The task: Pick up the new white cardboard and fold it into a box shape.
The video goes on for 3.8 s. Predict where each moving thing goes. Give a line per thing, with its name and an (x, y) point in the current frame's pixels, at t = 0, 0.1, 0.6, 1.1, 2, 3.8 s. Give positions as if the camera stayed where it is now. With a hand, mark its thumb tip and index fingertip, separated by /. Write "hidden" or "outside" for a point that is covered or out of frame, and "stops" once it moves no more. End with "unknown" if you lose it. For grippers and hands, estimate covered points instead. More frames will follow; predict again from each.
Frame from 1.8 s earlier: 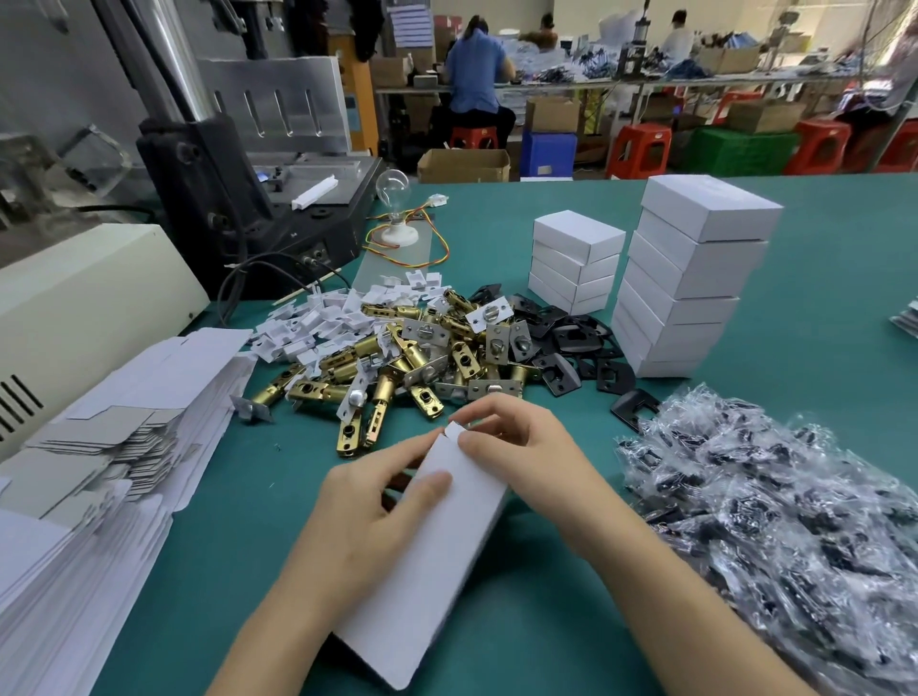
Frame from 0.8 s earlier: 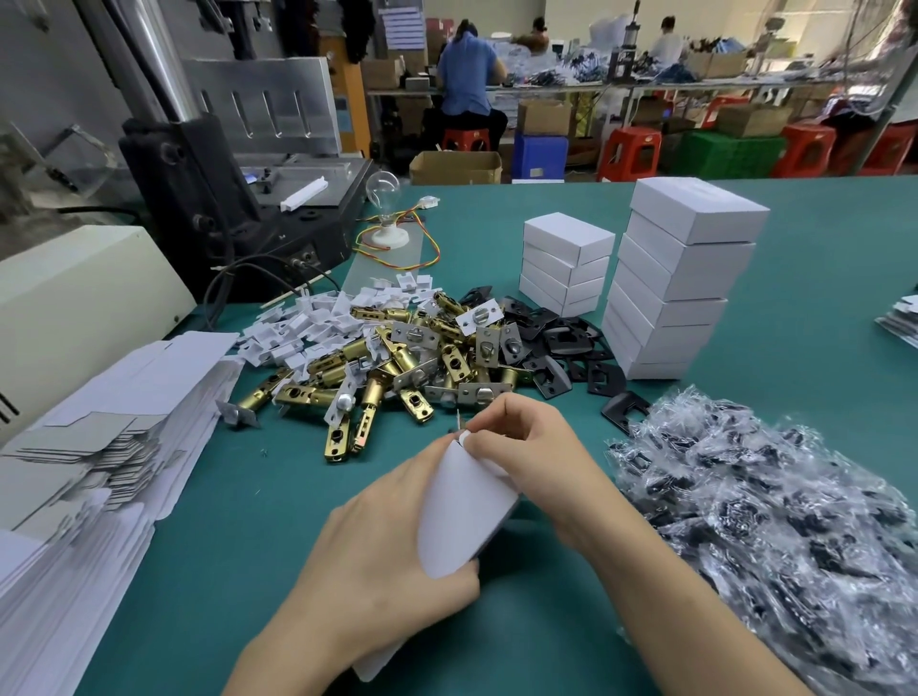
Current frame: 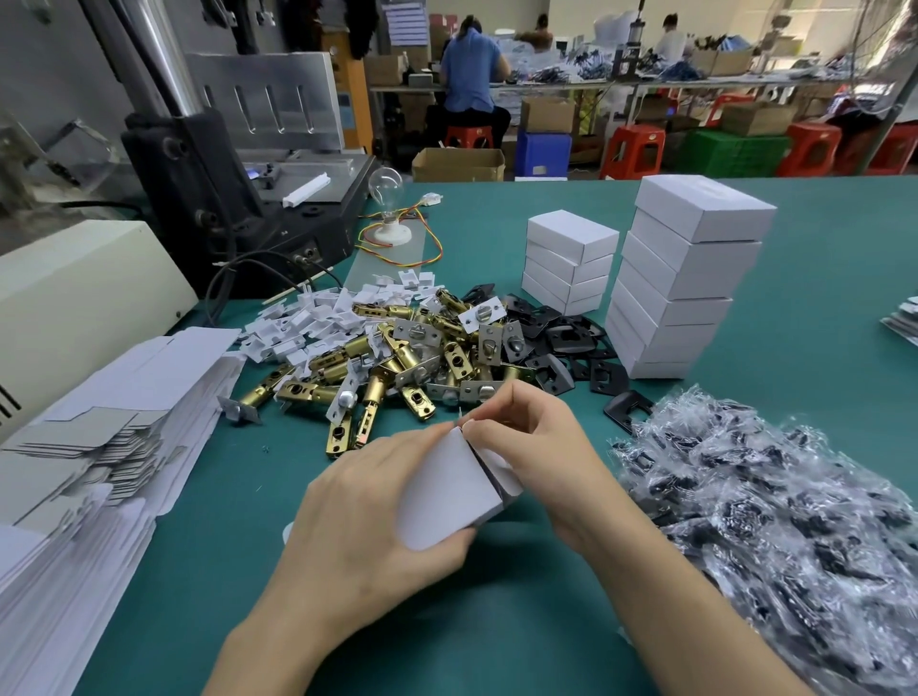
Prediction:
white cardboard box: (448, 495) (452, 496) (429, 478) (434, 478) (438, 487) (410, 507)
left hand: (467, 534)/(456, 431) (472, 543)/(457, 421) (463, 514)/(445, 416) (464, 509)/(455, 436) (480, 531)/(454, 425) (438, 491)/(429, 420)
right hand: (464, 429)/(471, 427) (457, 431)/(467, 428) (449, 435)/(440, 407) (458, 424)/(437, 402) (437, 417)/(419, 412) (445, 413)/(424, 417)

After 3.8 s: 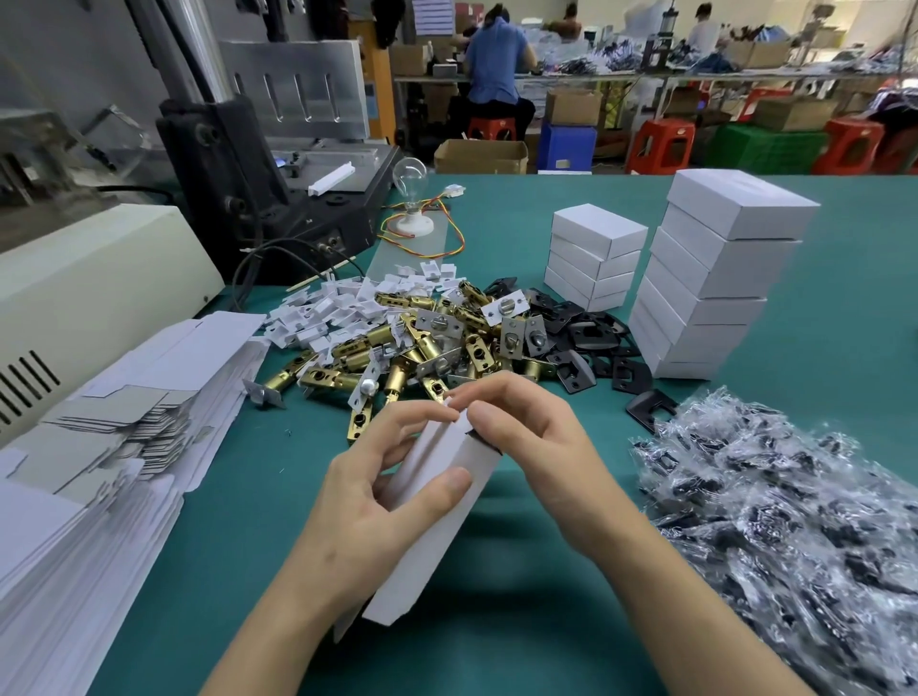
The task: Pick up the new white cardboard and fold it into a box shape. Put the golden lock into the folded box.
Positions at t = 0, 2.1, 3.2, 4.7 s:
white cardboard box: (433, 495) (432, 402) (447, 463) (470, 460)
golden lock latch: hidden (556, 436) (524, 435) hidden
left hand: (462, 481)/(453, 410) (415, 462)/(395, 429) (473, 493)/(446, 409) (474, 487)/(466, 427)
right hand: (470, 404)/(449, 407) (435, 437)/(489, 341) (508, 394)/(542, 403) (450, 400)/(513, 428)

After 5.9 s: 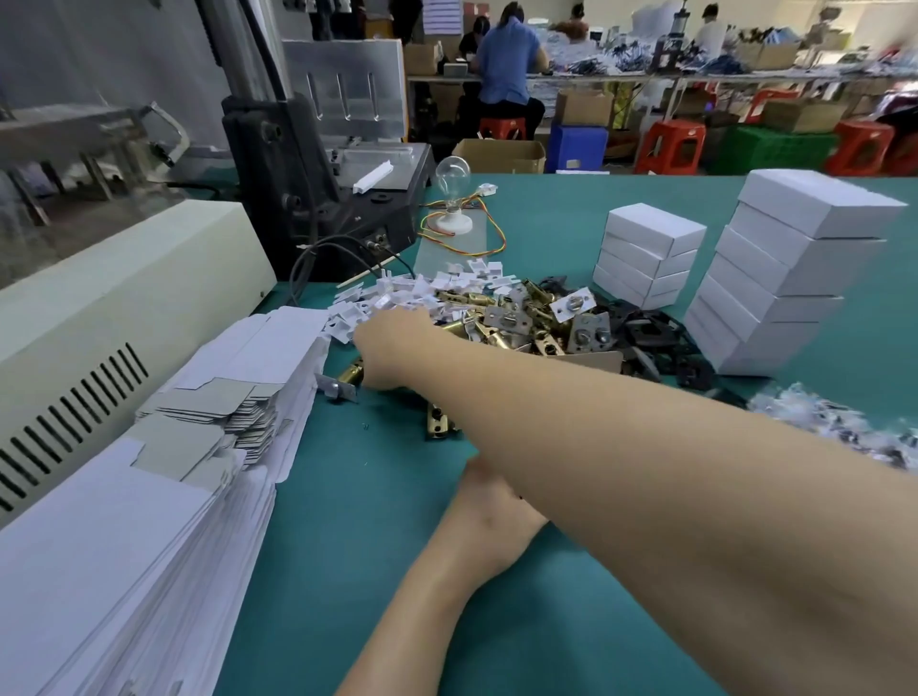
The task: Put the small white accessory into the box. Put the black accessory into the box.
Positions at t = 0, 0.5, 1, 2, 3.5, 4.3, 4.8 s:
black strike plate: hidden hidden hidden hidden (644, 284) (596, 402) hidden
right hand: (371, 360)/(373, 355) (355, 353)/(358, 327) (421, 202)/(438, 234) (578, 390)/(541, 380) (650, 279)/(654, 263) (577, 389)/(541, 362) (632, 303)/(628, 298)

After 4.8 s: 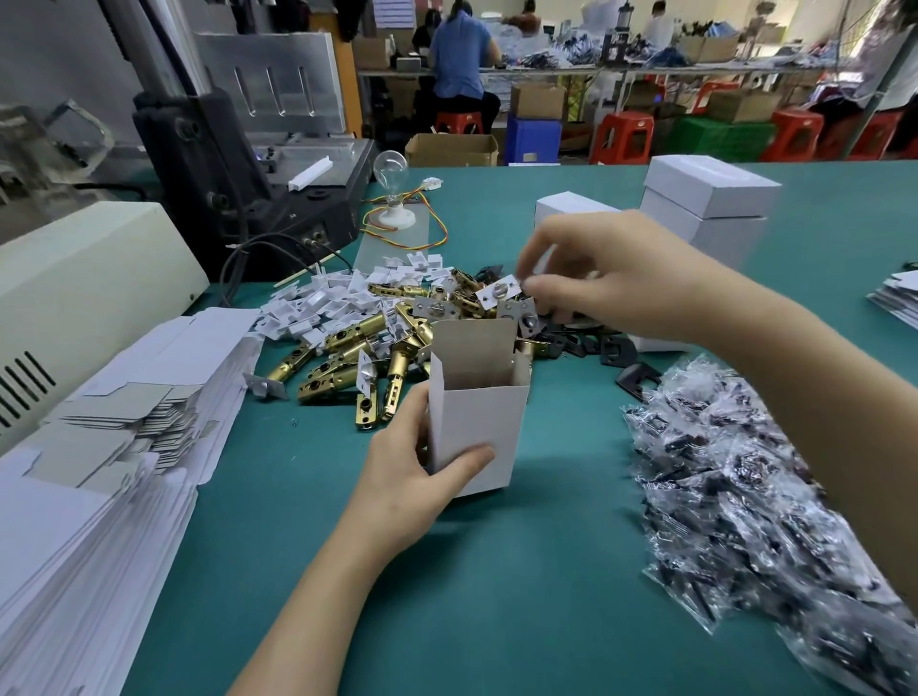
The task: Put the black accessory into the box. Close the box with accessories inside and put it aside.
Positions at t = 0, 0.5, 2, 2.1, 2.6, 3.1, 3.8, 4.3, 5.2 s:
white cardboard box: (478, 420) (486, 425) (463, 422) (467, 424) (481, 438) (484, 441) (480, 439) (483, 444) (471, 434)
left hand: (489, 451)/(467, 390) (494, 458)/(476, 395) (437, 401)/(420, 356) (439, 397)/(435, 367) (432, 400)/(422, 351) (449, 399)/(455, 393) (441, 401)/(453, 383) (440, 401)/(463, 384) (473, 447)/(444, 357)
right hand: (523, 285)/(521, 281) (644, 396)/(647, 394) (481, 375)/(481, 353) (483, 370)/(480, 365) (506, 394)/(493, 363) (507, 389)/(486, 389) (487, 396)/(476, 380) (493, 401)/(477, 391) (487, 411)/(480, 372)

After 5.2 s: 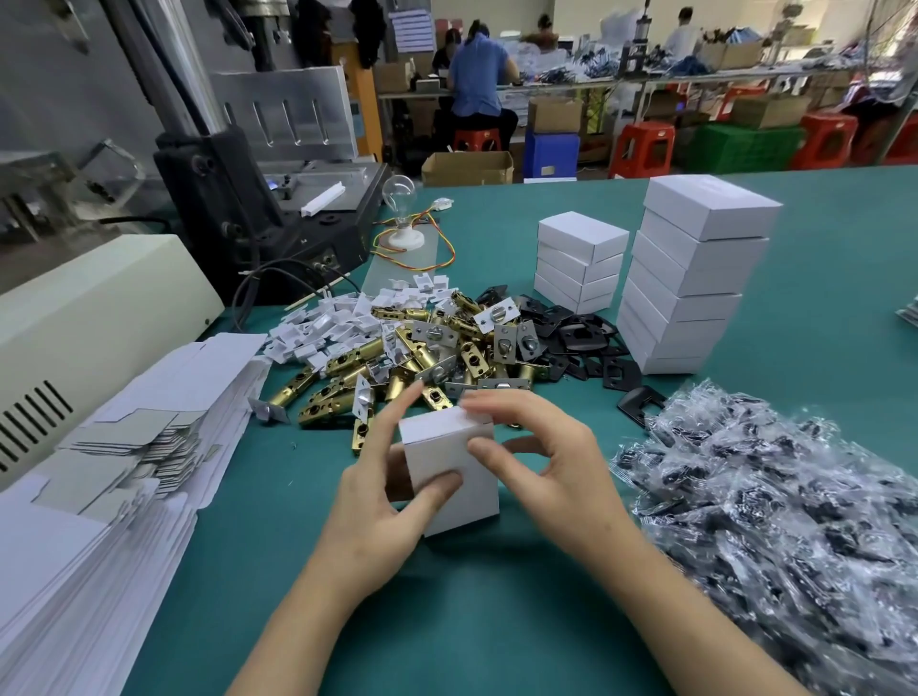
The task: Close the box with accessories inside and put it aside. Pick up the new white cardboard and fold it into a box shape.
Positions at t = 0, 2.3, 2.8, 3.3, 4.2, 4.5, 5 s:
white cardboard box: (450, 468) (584, 216) stops
white cardboard box blank: hidden (177, 393) (152, 404) (353, 279) (435, 445) (458, 453) (456, 468)

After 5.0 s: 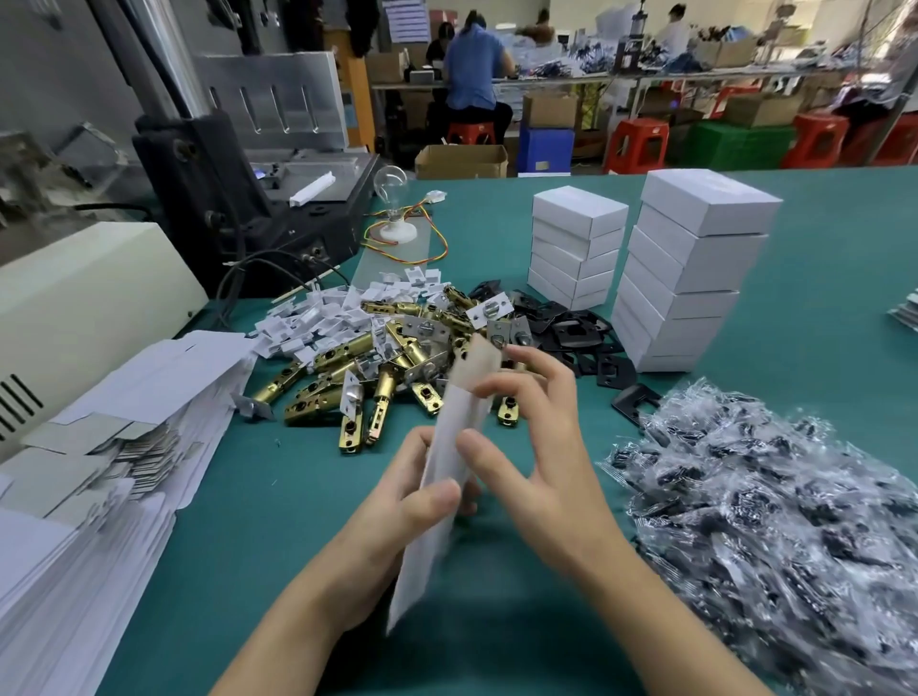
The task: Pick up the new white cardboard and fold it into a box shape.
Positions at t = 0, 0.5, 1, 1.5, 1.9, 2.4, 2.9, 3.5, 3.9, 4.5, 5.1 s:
white cardboard box blank: (446, 466) (455, 468) (443, 457) (456, 458) (439, 482) (472, 512) (473, 524) (484, 549) (492, 543) stops
left hand: (482, 492)/(474, 432) (458, 444)/(466, 422) (413, 423)/(445, 423) (429, 428)/(402, 378) (415, 433)/(405, 377) (426, 438)/(430, 441) (427, 439)/(406, 386) (429, 433)/(449, 442) (438, 440)/(453, 433) (430, 447)/(448, 433) (423, 444)/(449, 436)
right hand: (461, 438)/(467, 400) (477, 413)/(513, 371) (474, 424)/(467, 411) (479, 420)/(493, 368) (464, 433)/(464, 396) (479, 408)/(482, 411) (477, 420)/(483, 422) (469, 437)/(468, 435) (464, 434)/(467, 423) (459, 453)/(460, 424) (460, 459)/(456, 418)

